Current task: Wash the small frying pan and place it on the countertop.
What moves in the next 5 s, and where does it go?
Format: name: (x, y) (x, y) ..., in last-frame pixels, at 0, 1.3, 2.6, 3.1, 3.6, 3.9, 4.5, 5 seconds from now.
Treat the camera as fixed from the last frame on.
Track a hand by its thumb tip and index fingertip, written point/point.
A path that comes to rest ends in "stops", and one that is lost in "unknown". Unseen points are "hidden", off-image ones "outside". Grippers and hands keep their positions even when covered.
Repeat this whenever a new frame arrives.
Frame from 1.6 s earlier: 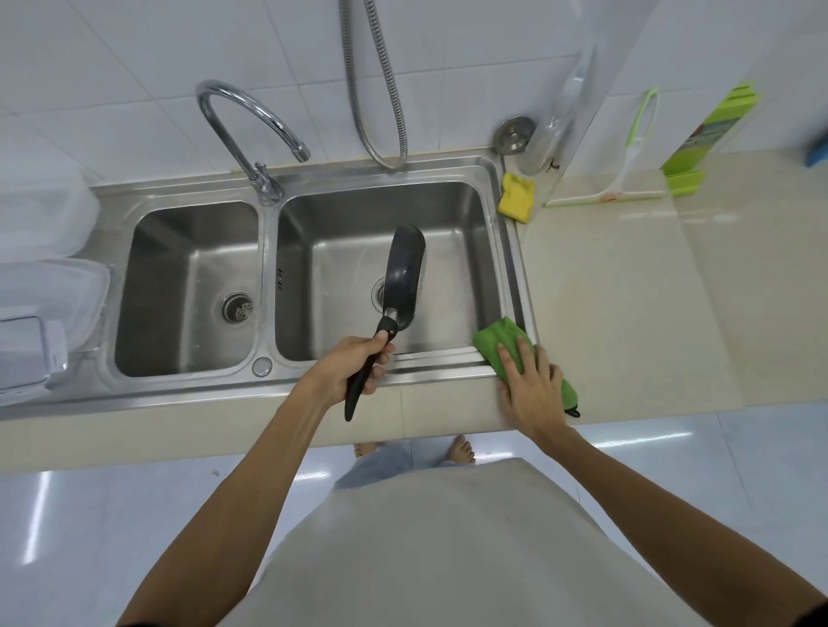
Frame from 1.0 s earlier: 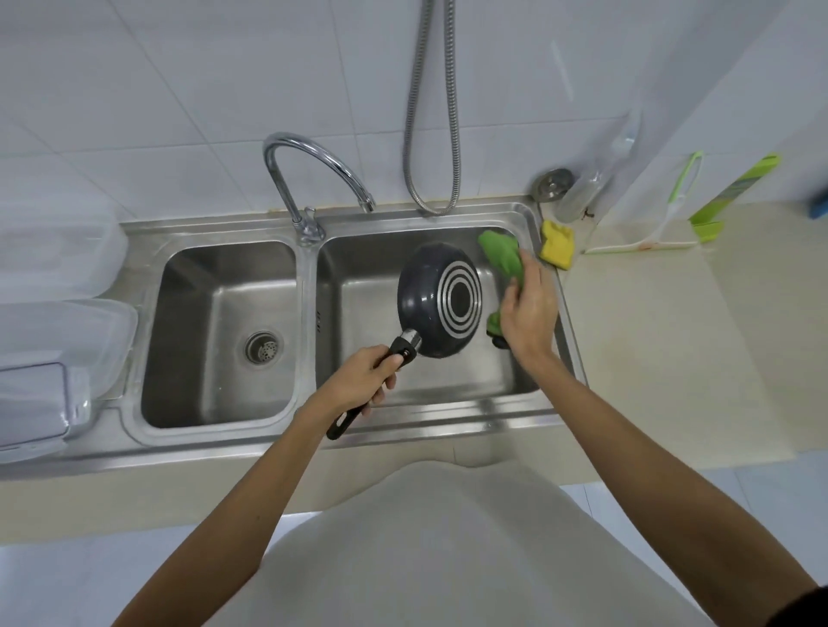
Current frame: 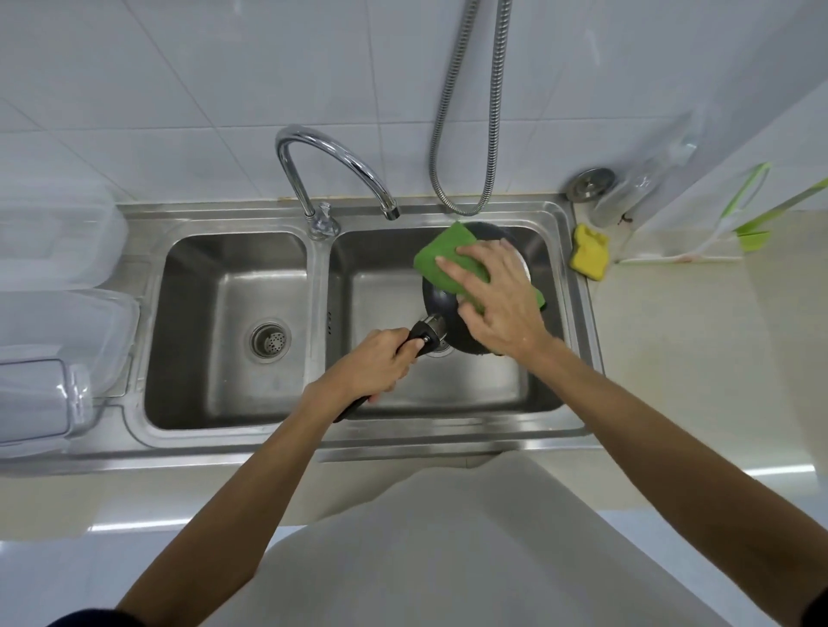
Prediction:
small black frying pan: (471, 290) (513, 293) (516, 296) (521, 315) (520, 289) (519, 294) (499, 274) (495, 266)
green and black cloth: (466, 268) (532, 296) (574, 267) (493, 297) (479, 301) (532, 259) (533, 260) (535, 276)
left hand: (418, 339)/(410, 361) (466, 358)/(467, 389) (462, 362)/(458, 396) (465, 359)/(451, 386) (458, 354)/(451, 379) (461, 357)/(454, 382) (449, 345)/(443, 368) (443, 334)/(434, 375)
right hand: (463, 291)/(447, 254) (518, 311)/(524, 270) (574, 223)/(551, 237) (460, 287)/(459, 282) (463, 325)/(450, 306) (524, 206)/(513, 197) (541, 229)/(550, 196) (553, 272)/(559, 230)

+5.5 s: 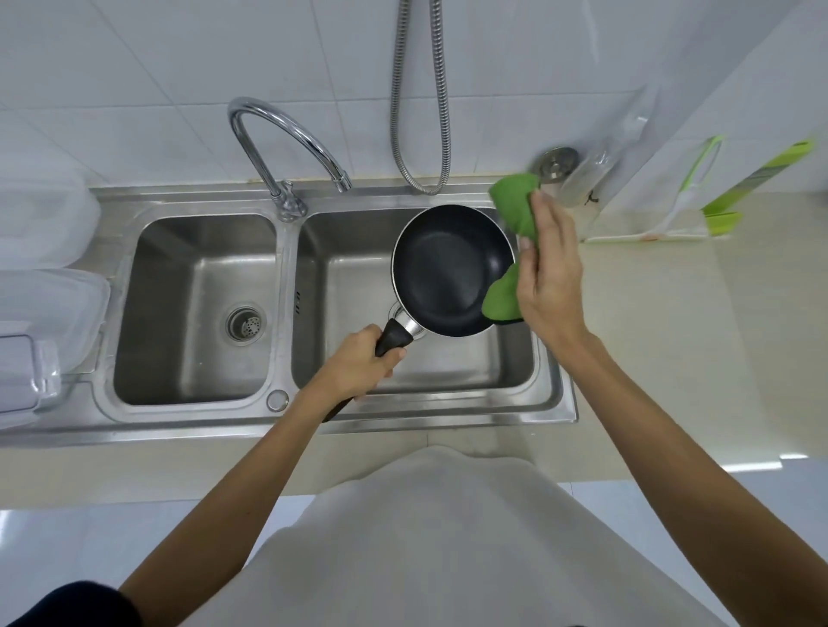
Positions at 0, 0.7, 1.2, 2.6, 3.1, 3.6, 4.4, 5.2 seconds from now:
small black frying pan: (453, 270) (473, 272) (474, 277) (505, 270) (464, 258) (483, 259) (464, 267) (444, 272)
green and black cloth: (515, 246) (458, 278) (471, 280) (488, 239) (492, 303) (453, 247) (482, 239) (514, 266)
left hand: (401, 348)/(386, 354) (414, 352)/(395, 360) (414, 352)/(398, 361) (437, 339)/(425, 355) (390, 320)/(372, 337) (412, 326)/(397, 332) (401, 331)/(384, 352) (362, 339)/(363, 337)
right hand: (531, 237)/(539, 195) (467, 280)/(492, 257) (468, 277)/(484, 273) (480, 266)/(498, 221) (511, 318)/(482, 307) (469, 267)/(448, 226) (495, 275)/(477, 236) (529, 275)/(519, 228)

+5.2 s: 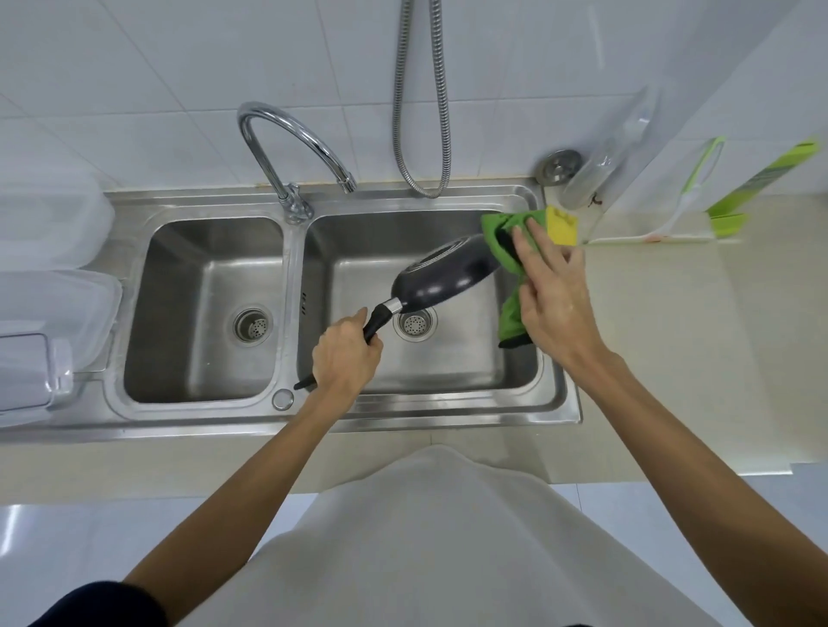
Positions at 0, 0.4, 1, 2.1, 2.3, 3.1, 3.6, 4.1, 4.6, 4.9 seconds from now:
small black frying pan: (448, 271) (450, 268) (458, 272) (486, 301) (499, 309) (492, 334) (450, 304) (520, 336) outside outside
green and black cloth: (515, 262) (498, 261) (513, 265) (521, 277) (560, 316) (595, 390) (599, 406) stops
left hand: (366, 337)/(367, 335) (412, 323)/(388, 337) (407, 320)/(389, 334) (430, 350)/(404, 335) (445, 361)/(418, 341) (436, 387)/(413, 393) (452, 399)/(465, 413) (541, 426)/(545, 447) outside/(816, 485) outside
right hand: (530, 272)/(521, 227) (506, 275)/(498, 237) (518, 283)/(509, 244) (528, 263)/(521, 238) (574, 306)/(569, 276) (579, 409)/(590, 381) (474, 429)/(465, 446) (560, 449)/(530, 469) outside/(818, 516) outside

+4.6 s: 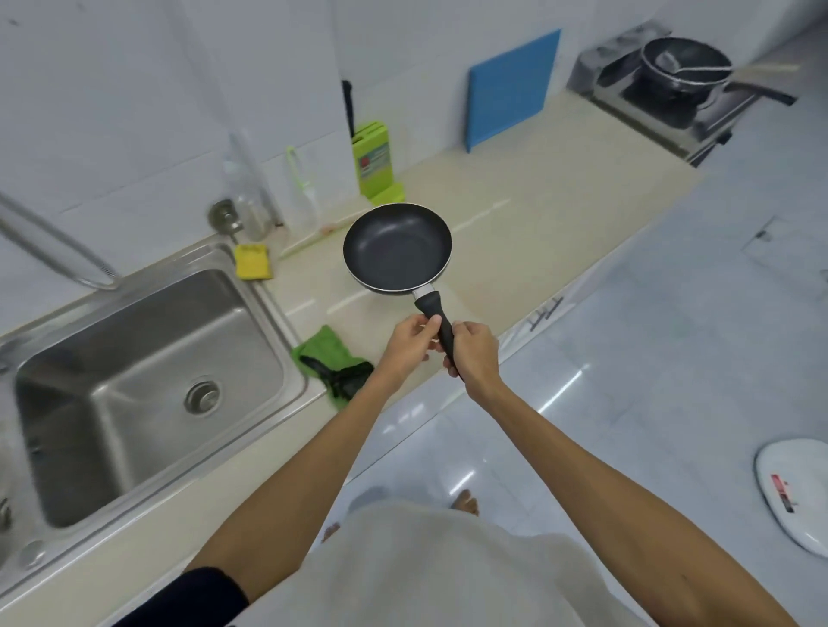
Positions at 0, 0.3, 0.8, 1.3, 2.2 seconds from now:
small black frying pan: (397, 249) (470, 209) (476, 161) (471, 155) (459, 166)
left hand: (438, 319)/(440, 330) (505, 275)/(506, 287) (509, 217)/(515, 227) (504, 200)/(511, 206) (496, 212)/(499, 214)
right hand: (462, 329)/(448, 349) (525, 285)/(509, 299) (528, 219)/(517, 231) (520, 196)/(513, 204) (510, 208)/(507, 219)

